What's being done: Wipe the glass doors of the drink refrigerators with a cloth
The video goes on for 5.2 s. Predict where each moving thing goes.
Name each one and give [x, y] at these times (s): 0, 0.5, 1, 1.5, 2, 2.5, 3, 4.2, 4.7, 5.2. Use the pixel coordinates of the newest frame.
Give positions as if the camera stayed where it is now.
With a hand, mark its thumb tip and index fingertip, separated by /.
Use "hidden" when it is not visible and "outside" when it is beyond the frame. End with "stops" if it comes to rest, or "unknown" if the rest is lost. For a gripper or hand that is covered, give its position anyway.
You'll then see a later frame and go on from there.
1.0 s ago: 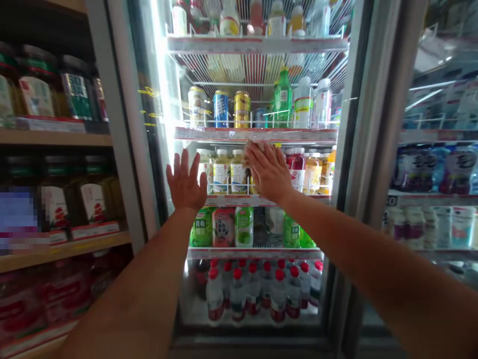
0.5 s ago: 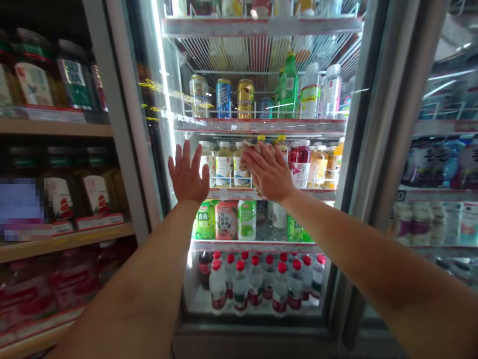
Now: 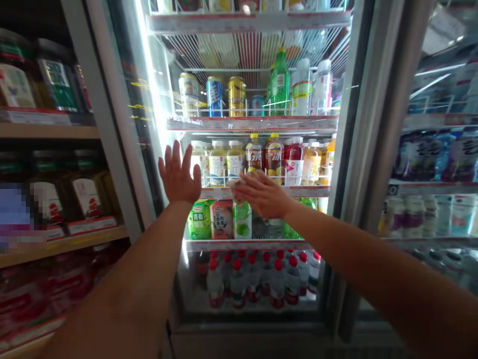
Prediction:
small beige cloth: [245, 189] [260, 186] [296, 169] [296, 175] [282, 175] [282, 197] [243, 220] [310, 200] [301, 210] [288, 216]
left hand: [199, 166]/[190, 146] [200, 166]/[190, 147] [199, 167]/[190, 147] [206, 201]/[197, 183] [207, 200]/[198, 182] [209, 199]/[197, 181] stops
right hand: [249, 200]/[232, 191] [268, 202]/[250, 193] [291, 184]/[284, 166] [285, 189]/[284, 167] [278, 192]/[267, 176] [286, 206]/[272, 194] [246, 235]/[232, 224] [309, 208]/[302, 193] [304, 218]/[291, 208] [294, 226]/[278, 218]

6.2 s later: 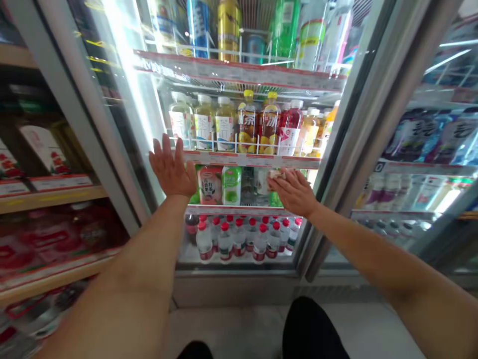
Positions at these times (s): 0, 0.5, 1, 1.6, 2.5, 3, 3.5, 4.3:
small beige cloth: [279, 181] [281, 171] [277, 163] [279, 109] [286, 161] [265, 103] [231, 9] outside
left hand: [194, 161]/[178, 141] [193, 162]/[179, 140] [190, 160]/[176, 138] [190, 160]/[175, 137] [189, 162]/[177, 140] [185, 175]/[174, 146] [159, 135]/[169, 117] outside
right hand: [278, 192]/[267, 180] [278, 183]/[270, 167] [276, 174]/[267, 158] [273, 122]/[270, 93] [280, 173]/[279, 155] unknown

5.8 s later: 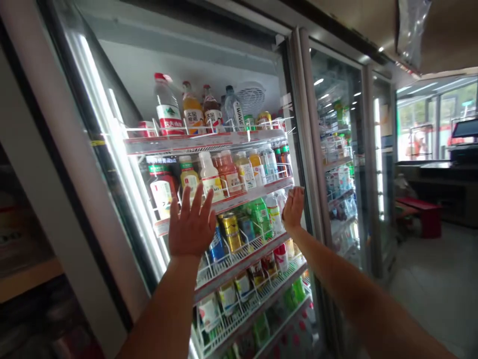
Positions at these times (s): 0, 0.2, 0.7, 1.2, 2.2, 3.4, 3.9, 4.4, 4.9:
small beige cloth: [290, 202] [274, 205] [287, 200] [286, 198] [284, 214] [267, 207] [291, 205] [256, 219] [255, 201]
left hand: [215, 211]/[215, 189] [214, 211]/[215, 189] [215, 211]/[216, 187] [207, 211]/[203, 189] [210, 213]/[202, 193] [206, 217]/[201, 195] stops
right hand: [290, 198]/[295, 185] [271, 204]/[276, 188] [283, 202]/[285, 186] [283, 203]/[280, 189] [281, 218]/[275, 206] [263, 210]/[256, 196] [290, 204]/[291, 189] [251, 222]/[246, 206] [250, 205]/[246, 187]

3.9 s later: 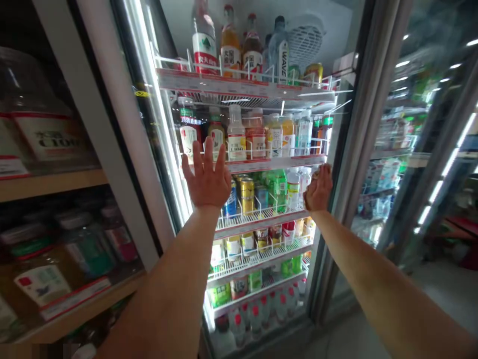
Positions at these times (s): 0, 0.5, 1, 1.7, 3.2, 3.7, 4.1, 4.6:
small beige cloth: [315, 184] [274, 187] [278, 168] [256, 174] [305, 152] [317, 160] [274, 162] [276, 168]
right hand: [314, 183]/[320, 167] [268, 189]/[266, 171] [271, 171]/[272, 150] [249, 178]/[243, 158] [302, 146]/[310, 130] [319, 153]/[328, 139] [272, 166]/[266, 150] [273, 173]/[266, 156]

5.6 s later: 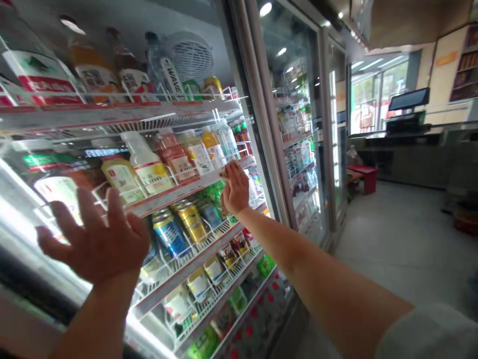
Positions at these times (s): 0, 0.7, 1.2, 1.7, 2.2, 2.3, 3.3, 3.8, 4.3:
small beige cloth: [229, 182] [287, 138] [291, 138] [290, 138] [293, 124] [297, 127] [277, 123] [266, 178] [257, 149]
right hand: [228, 182]/[225, 165] [291, 144]/[287, 132] [290, 149]/[293, 131] [301, 143]/[303, 129] [306, 133]/[309, 122] [306, 133]/[309, 121] [305, 137]/[305, 126] [309, 134]/[307, 125] unknown

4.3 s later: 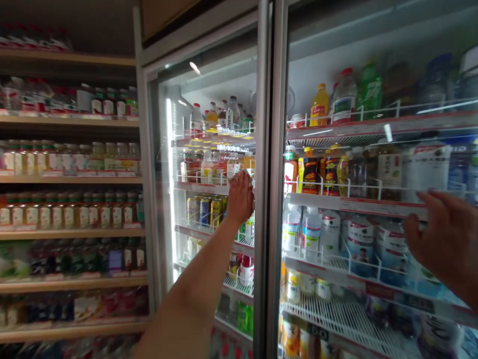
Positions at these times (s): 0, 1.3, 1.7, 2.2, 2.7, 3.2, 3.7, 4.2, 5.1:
small beige cloth: [240, 186] [193, 166] [207, 189] [215, 170] [197, 176] [208, 169] [194, 172] [184, 179] [189, 185]
left hand: [251, 190]/[247, 172] [202, 171]/[201, 158] [216, 195]/[214, 179] [225, 175]/[223, 161] [206, 176]/[200, 164] [217, 174]/[215, 161] [206, 175]/[203, 162] [195, 180]/[187, 168] [203, 191]/[197, 175]

